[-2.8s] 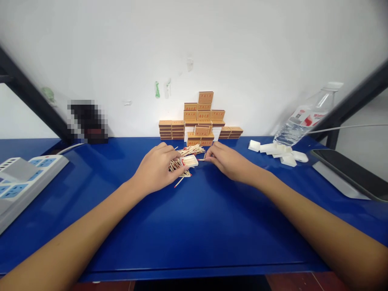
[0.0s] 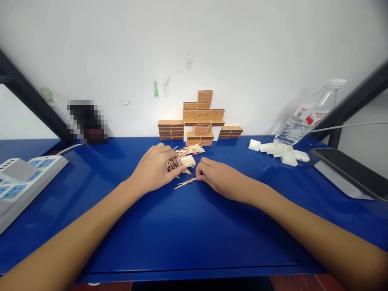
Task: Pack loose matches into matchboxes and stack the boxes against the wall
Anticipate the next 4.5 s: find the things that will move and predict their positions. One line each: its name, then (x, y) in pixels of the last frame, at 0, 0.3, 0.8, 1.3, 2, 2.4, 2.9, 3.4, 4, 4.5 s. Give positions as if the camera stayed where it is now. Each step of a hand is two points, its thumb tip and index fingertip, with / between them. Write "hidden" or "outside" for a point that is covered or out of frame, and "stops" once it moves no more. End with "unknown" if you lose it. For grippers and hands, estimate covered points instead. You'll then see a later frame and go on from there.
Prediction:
white matchbox tray with matches: (186, 162) (192, 166) (185, 154) (185, 153) (185, 153) (186, 153) (185, 154) (185, 154) (197, 169) (195, 165)
left hand: (186, 166)/(179, 162) (191, 172)/(186, 166) (185, 161)/(179, 156) (183, 159)/(177, 154) (183, 160)/(177, 155) (183, 161)/(177, 154) (182, 160)/(177, 155) (183, 161)/(178, 157) (195, 174)/(190, 166) (193, 171)/(188, 163)
right hand: (199, 175)/(201, 180) (203, 161)/(203, 165) (197, 172)/(197, 172) (192, 180)/(193, 181) (193, 176)/(193, 178) (194, 175)/(197, 179) (185, 183)/(186, 184) (192, 175)/(192, 180) (202, 162)/(201, 165) (205, 157)/(207, 160)

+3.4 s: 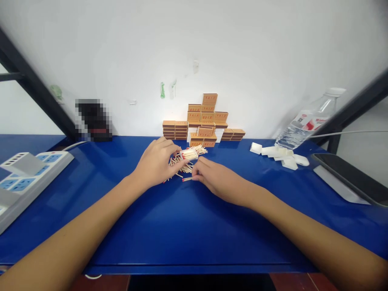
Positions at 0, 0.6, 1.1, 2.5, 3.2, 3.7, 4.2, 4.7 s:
white matchbox tray with matches: (189, 154) (201, 169) (199, 165) (188, 151) (188, 152) (192, 161) (198, 168) (196, 165)
left hand: (188, 161)/(182, 157) (199, 174)/(194, 166) (197, 170)/(192, 162) (188, 157)/(182, 153) (186, 157)/(181, 152) (191, 166)/(184, 161) (197, 172)/(193, 166) (197, 170)/(192, 164)
right hand: (195, 175)/(196, 179) (206, 162)/(205, 166) (208, 157)/(210, 161) (204, 161)/(204, 163) (195, 170)/(197, 171) (211, 160)/(211, 164) (203, 166)/(203, 168) (204, 167)/(207, 167)

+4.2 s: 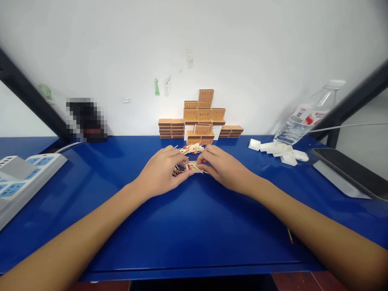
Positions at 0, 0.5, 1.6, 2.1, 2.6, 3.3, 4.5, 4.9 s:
white matchbox tray with matches: (195, 167) (193, 164) (196, 167) (197, 162) (195, 159) (196, 162) (199, 165) (200, 167)
right hand: (201, 164)/(200, 167) (201, 165)/(205, 166) (202, 157)/(199, 155) (198, 157)/(201, 158) (203, 159)/(204, 160) (201, 162)/(204, 167) (243, 157)/(244, 159) unknown

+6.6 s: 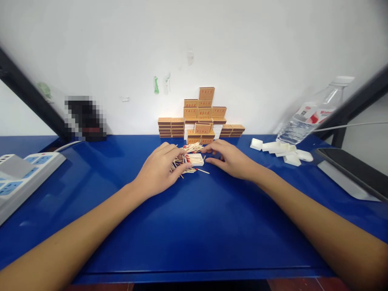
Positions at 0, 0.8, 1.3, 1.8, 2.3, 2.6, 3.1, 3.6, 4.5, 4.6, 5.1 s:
white matchbox tray with matches: (195, 160) (199, 166) (200, 167) (192, 155) (193, 156) (194, 160) (198, 164) (194, 160) (187, 150) stops
red-tipped wooden match: (203, 171) hidden hidden (201, 172) (206, 161) (205, 156) hidden hidden hidden hidden hidden
left hand: (191, 165)/(187, 157) (198, 172)/(193, 163) (199, 172)/(196, 164) (187, 159)/(184, 154) (189, 161)/(185, 156) (191, 165)/(187, 160) (193, 170)/(191, 162) (191, 164)/(188, 157) (184, 155)/(181, 150) stops
right hand: (207, 157)/(203, 155) (200, 162)/(202, 164) (202, 163)/(203, 167) (206, 169)/(210, 173) (209, 157)/(211, 156) (211, 154)/(213, 158) (205, 160)/(205, 163) (206, 156)/(205, 158) (201, 170)/(202, 174) (201, 171)/(199, 174) (193, 175)/(188, 179)

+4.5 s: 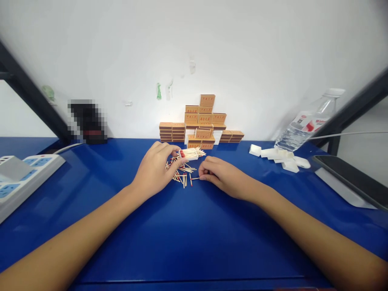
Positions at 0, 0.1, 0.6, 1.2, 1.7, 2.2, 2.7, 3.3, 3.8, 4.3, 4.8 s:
white matchbox tray with matches: (189, 154) (189, 154) (190, 154) (191, 161) (202, 170) (204, 173) (187, 152) (188, 153) (193, 161) (192, 162) (203, 171)
red-tipped wooden match: (191, 180) (191, 180) (192, 183) (197, 173) hidden hidden hidden hidden hidden hidden hidden
small bunch of matches: hidden hidden hidden hidden hidden hidden hidden (188, 179) (199, 182) (203, 175) (201, 165)
left hand: (185, 160)/(182, 154) (186, 160)/(183, 154) (185, 159)/(184, 154) (189, 165)/(184, 159) (198, 176)/(195, 166) (200, 179)/(197, 169) (183, 156)/(180, 152) (184, 157)/(180, 154) (190, 166)/(186, 159) (190, 167)/(185, 161) (200, 177)/(197, 169)
right hand: (202, 175)/(203, 179) (202, 176)/(200, 178) (194, 180)/(188, 183) (203, 171)/(206, 175) (204, 166)/(205, 168) (205, 166)/(204, 166) (191, 186)/(182, 187) (194, 180)/(197, 180) (204, 179)/(208, 184) (211, 172)/(213, 179) (206, 164)/(207, 168)

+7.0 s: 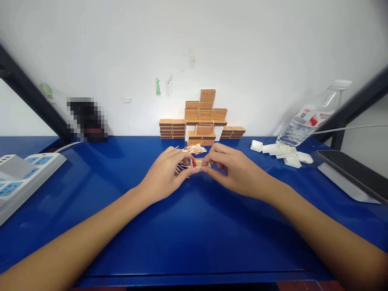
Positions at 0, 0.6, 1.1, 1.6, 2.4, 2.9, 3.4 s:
white matchbox tray with matches: (200, 164) (189, 152) (189, 151) (199, 162) (202, 166) (201, 166) (187, 150)
red-tipped wooden match: hidden (184, 177) (190, 174) (199, 158) hidden hidden hidden
left hand: (199, 171)/(195, 165) (186, 156)/(183, 152) (185, 156)/(182, 152) (195, 168)/(192, 161) (198, 172)/(195, 165) (198, 171)/(195, 165) (183, 154)/(180, 152)
right hand: (206, 168)/(204, 170) (208, 159)/(207, 162) (196, 172)/(198, 175) (206, 161)/(208, 163) (210, 153)/(213, 156) (205, 162)/(208, 169) (221, 138)/(220, 139)

